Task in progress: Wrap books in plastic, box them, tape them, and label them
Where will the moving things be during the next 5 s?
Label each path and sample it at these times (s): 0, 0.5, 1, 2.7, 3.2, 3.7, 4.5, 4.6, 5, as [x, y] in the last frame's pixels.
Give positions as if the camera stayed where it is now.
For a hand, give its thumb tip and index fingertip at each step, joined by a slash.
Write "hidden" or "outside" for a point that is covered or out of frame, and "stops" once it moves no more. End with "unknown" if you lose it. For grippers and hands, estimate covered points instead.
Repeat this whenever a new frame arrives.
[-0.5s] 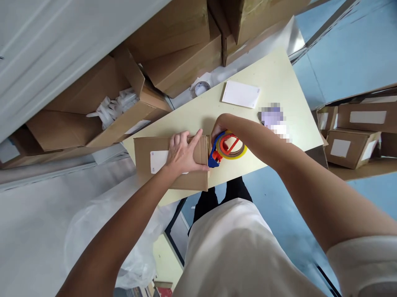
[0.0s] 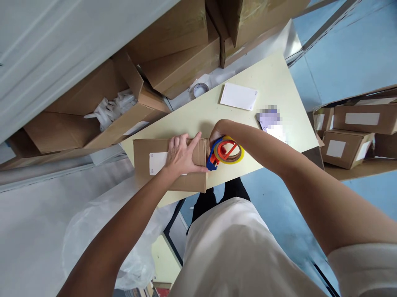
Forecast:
small taped cardboard box: [171, 164] [169, 167] [170, 169] [172, 164] [187, 172] [191, 159] stops
blue and orange tape dispenser: [225, 153] [230, 146] [236, 138] hidden hidden hidden hidden hidden hidden
stack of white labels: [238, 97] [238, 97] [238, 97] [238, 97] [238, 97] [238, 97] [235, 94] [235, 95] [230, 100]
left hand: [205, 170]/[198, 133] [205, 171]/[196, 134] [196, 183]/[179, 149] [132, 187]/[151, 176] [157, 191]/[156, 180] [168, 175]/[170, 172] [198, 178]/[186, 157] [196, 176]/[186, 157] [194, 174]/[188, 155]

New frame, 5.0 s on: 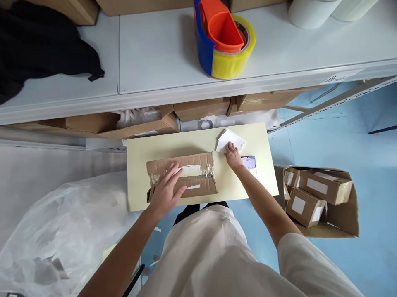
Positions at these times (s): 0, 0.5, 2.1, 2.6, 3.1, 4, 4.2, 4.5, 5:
white adhesive label: [232, 139] [234, 137] [219, 137] [212, 128] [203, 172] [141, 237] [144, 235] [149, 232] [155, 229]
stack of white labels: [226, 140] hidden [235, 137] [230, 138] stops
right hand: [227, 153]/[224, 146] [229, 149]/[225, 141] [233, 143]/[231, 139] [239, 148]/[234, 147] [217, 169]/[218, 149] [159, 253]/[131, 256] [163, 252]/[134, 256] [172, 247]/[142, 252] [177, 245]/[151, 244]

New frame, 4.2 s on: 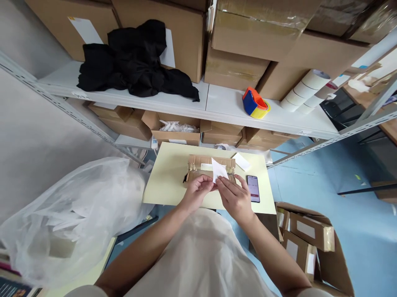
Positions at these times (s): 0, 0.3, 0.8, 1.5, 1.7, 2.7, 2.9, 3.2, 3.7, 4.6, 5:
white adhesive label: [219, 170] [220, 171] [220, 173] [211, 175] [209, 169] [220, 176] [219, 167] [234, 172] [227, 175] [222, 178] [215, 178]
white label backing paper: hidden hidden hidden hidden hidden [194, 173] [186, 158] [175, 132] hidden hidden hidden
left hand: [215, 182]/[213, 183] [218, 183]/[216, 184] [221, 182]/[219, 185] [216, 183]/[215, 188] [217, 188]/[216, 193] [179, 170]/[178, 173] [167, 155]/[167, 158] [166, 131]/[167, 133] [177, 125]/[177, 124] [209, 177]/[205, 178] [201, 178]/[196, 175]
right hand: [221, 189]/[211, 181] [224, 190]/[213, 182] [226, 191]/[215, 182] [217, 192]/[214, 184] [216, 192]/[214, 187] [233, 175]/[235, 179] [237, 174]/[237, 178] [242, 178]/[241, 183] [234, 180]/[233, 184] [240, 175]/[238, 174] [228, 174]/[229, 178]

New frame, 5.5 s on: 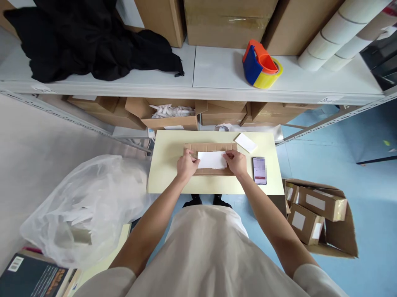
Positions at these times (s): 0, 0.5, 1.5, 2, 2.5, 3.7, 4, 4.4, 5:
small taped cardboard box: [210, 159] [210, 159] [210, 159] [210, 159] [210, 160] [336, 230] [300, 219] stops
white adhesive label: [212, 160] [212, 160] [211, 160] [211, 160] [212, 161] [354, 238] [315, 220] stops
left hand: [198, 161]/[194, 153] [200, 163]/[199, 156] [209, 181]/[207, 161] [204, 176]/[200, 158] [191, 158]/[190, 159] [391, 233]/[375, 212] [346, 215]/[336, 195] [238, 186]/[231, 182] [219, 186]/[215, 183]
right hand: [225, 156]/[225, 155] [229, 158]/[229, 151] [215, 178]/[217, 163] [220, 177]/[223, 163] [234, 161]/[233, 160] outside [368, 257]/[368, 252] [268, 191]/[268, 182] [256, 179]/[259, 172]

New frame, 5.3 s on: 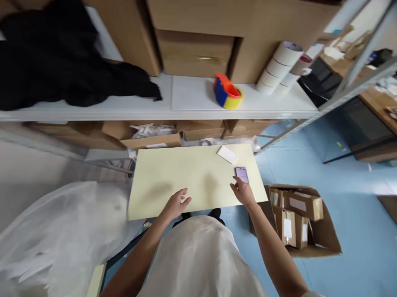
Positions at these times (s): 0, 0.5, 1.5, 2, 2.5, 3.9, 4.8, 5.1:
dark paperback book: hidden outside outside outside outside outside [112, 281] [160, 231]
left hand: [191, 198]/[189, 190] [156, 227]/[153, 215] outside outside outside outside outside/[99, 296] [134, 261]/[142, 247]
right hand: [232, 185]/[232, 177] [183, 189]/[180, 183] outside outside outside outside [125, 243]/[134, 221] [180, 191]/[182, 194]

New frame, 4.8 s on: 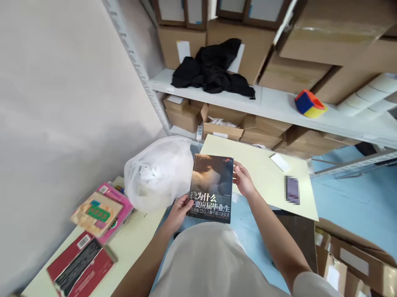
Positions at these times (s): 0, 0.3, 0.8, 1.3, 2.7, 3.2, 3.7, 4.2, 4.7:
dark paperback book: [212, 188] [242, 175] [248, 162] [250, 153] [259, 152] [261, 152] [263, 152] [259, 143] [260, 148]
left hand: [194, 200]/[196, 197] [222, 185]/[221, 185] [228, 174]/[225, 174] [229, 163]/[227, 162] [236, 160]/[233, 159] [239, 164]/[236, 163] [238, 162]/[237, 162] [241, 156]/[248, 161] [242, 158]/[239, 156]
right hand: [234, 165]/[228, 162] [263, 155]/[258, 161] [272, 147]/[265, 150] [274, 142]/[268, 144] [280, 137]/[276, 139] [284, 141]/[280, 141] [288, 139]/[285, 136] [280, 134]/[278, 136] [284, 132]/[280, 131]

